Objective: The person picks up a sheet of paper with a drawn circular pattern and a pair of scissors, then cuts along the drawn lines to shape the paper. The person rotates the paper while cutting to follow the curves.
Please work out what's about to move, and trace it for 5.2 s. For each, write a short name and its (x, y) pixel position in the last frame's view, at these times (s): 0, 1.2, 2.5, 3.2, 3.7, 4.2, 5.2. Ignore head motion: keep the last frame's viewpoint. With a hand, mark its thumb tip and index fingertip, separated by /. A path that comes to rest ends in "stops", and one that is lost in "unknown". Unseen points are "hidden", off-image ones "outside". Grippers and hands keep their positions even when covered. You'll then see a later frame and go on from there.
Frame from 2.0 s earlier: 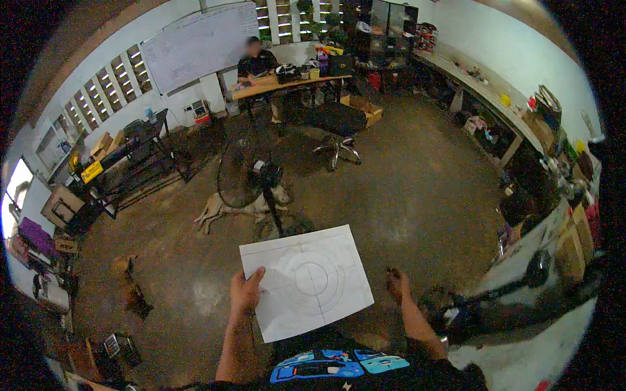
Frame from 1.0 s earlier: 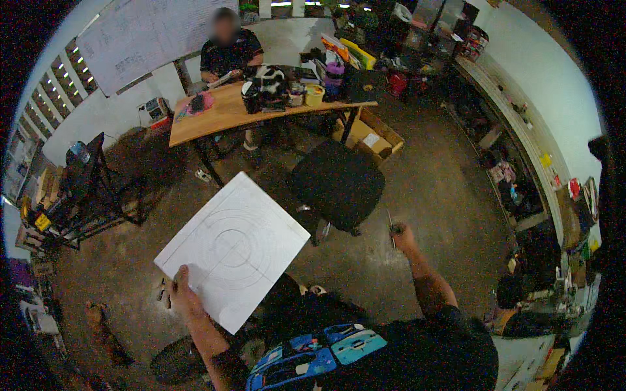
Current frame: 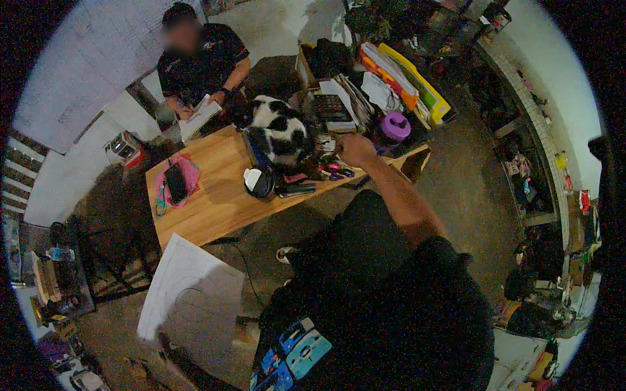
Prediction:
white paper sheet with drawn circles: (194, 298) (192, 300) (226, 333) (233, 349) outside outside outside
purple-handled scissors: (333, 173) (333, 173) (368, 182) (319, 307) outside outside outside
left hand: (166, 340)/(165, 335) (160, 357)/(158, 352) (215, 355)/(211, 348) outside outside outside outside
right hand: (343, 154)/(345, 146) (349, 169)/(355, 157) (371, 180)/(369, 175) (360, 193)/(367, 174) (274, 337)/(258, 318) outside outside

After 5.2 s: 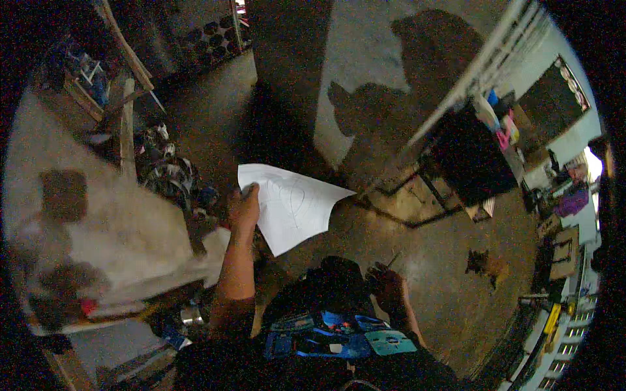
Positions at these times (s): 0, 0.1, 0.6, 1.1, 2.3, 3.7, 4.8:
white paper sheet with drawn circles: (291, 205) (292, 192) (238, 181) (185, 153) (296, 35) outside outside
purple-handled scissors: (387, 268) (397, 267) hidden hidden (360, 87) outside outside
left hand: (255, 186)/(242, 183) (256, 174)/(244, 174) (181, 178)/(181, 178) (142, 152)/(144, 153) (282, 24)/(283, 27) outside outside
right hand: (384, 270)/(375, 266) (380, 286)/(380, 273) (340, 210)/(338, 202) (288, 183)/(289, 181) (354, 85)/(365, 85) outside outside

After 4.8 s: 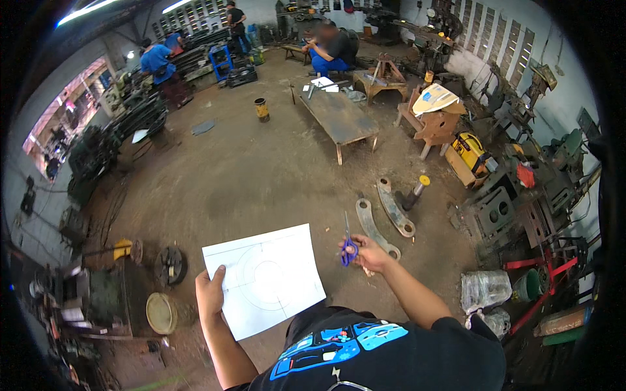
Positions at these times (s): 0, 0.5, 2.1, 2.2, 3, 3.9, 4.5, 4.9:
white paper sheet with drawn circles: (264, 279) (259, 123) (267, 54) (267, 56) (293, 62) (307, 61) (315, 61) (316, 62)
purple-handled scissors: (348, 244) (342, 161) (296, 27) (293, 27) (312, 54) (317, 61) (321, 59) (326, 61)
left hand: (221, 267)/(225, 267) (234, 111)/(236, 116) (249, 56)/(250, 60) (249, 58)/(248, 63) (279, 67)/(280, 70) (332, 124)/(328, 130) (340, 118)/(335, 122) (341, 117)/(336, 122)
right hand: (349, 250)/(345, 240) (341, 155)/(343, 159) (301, 22)/(297, 32) (298, 22)/(294, 32) (316, 53)/(308, 58) (321, 63)/(313, 63) (327, 59)/(317, 61) (332, 60)/(321, 63)

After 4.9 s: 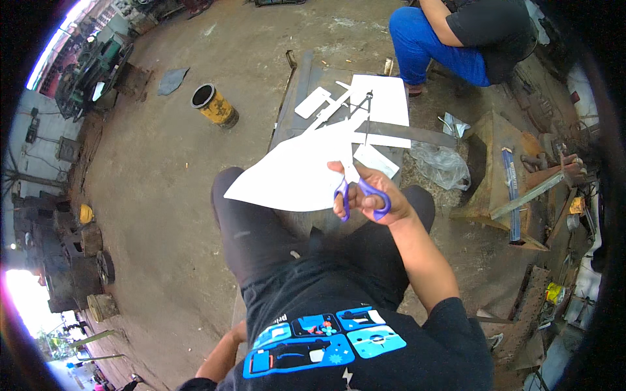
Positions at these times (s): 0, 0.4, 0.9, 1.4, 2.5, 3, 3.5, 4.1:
white paper sheet with drawn circles: (293, 171) (208, 162) (272, 167) (349, 198) (338, 228) (333, 228) (329, 230) (341, 218)
purple-handled scissors: (352, 178) (238, 166) (356, 207) (417, 286) (334, 302) (337, 300) (338, 301) (343, 293)
left hand: (272, 336)/(274, 318) (259, 337)/(263, 321) (238, 206)/(278, 200) (309, 217)/(313, 213) (316, 264)/(317, 257) (314, 263)/(314, 257) (313, 262)/(315, 258) (316, 258)/(315, 252)
right hand: (372, 206)/(332, 166) (253, 198)/(225, 157) (360, 242)/(345, 194) (385, 314)/(408, 278) (313, 333)/(327, 293) (321, 336)/(330, 293) (323, 336)/(331, 295) (332, 323)/(338, 293)

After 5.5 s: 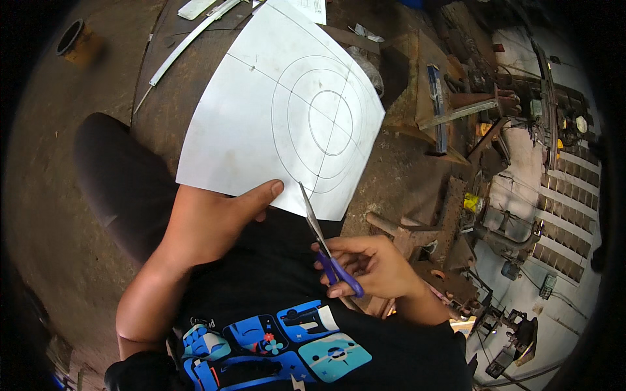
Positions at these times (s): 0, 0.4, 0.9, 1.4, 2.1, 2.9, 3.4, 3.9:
white paper sheet with drawn circles: (284, 117) (293, 133) (292, 138) (289, 143) (284, 145) (284, 146) (283, 147) (287, 152)
left hand: (277, 184)/(266, 175) (286, 192)/(277, 184) (291, 198)/(278, 191) (287, 205)/(273, 195) (297, 210)/(275, 193) (294, 204)/(278, 196) (294, 209)/(274, 194) (297, 214)/(280, 200)
right hand: (331, 294)/(317, 249) (327, 291)/(311, 240) (329, 294)/(311, 237) (325, 298)/(304, 239) stops

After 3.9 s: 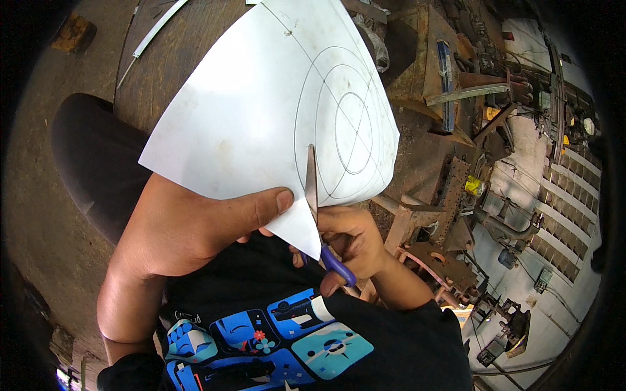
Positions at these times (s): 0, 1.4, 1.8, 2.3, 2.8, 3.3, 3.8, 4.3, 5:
left hand: (288, 196)/(268, 178) (289, 206)/(272, 188) (294, 213)/(262, 176) (286, 207)/(275, 188) (295, 212)/(263, 170) (289, 211)/(261, 165) (287, 209)/(261, 165) (294, 211)/(272, 173) (298, 218)/(275, 185)

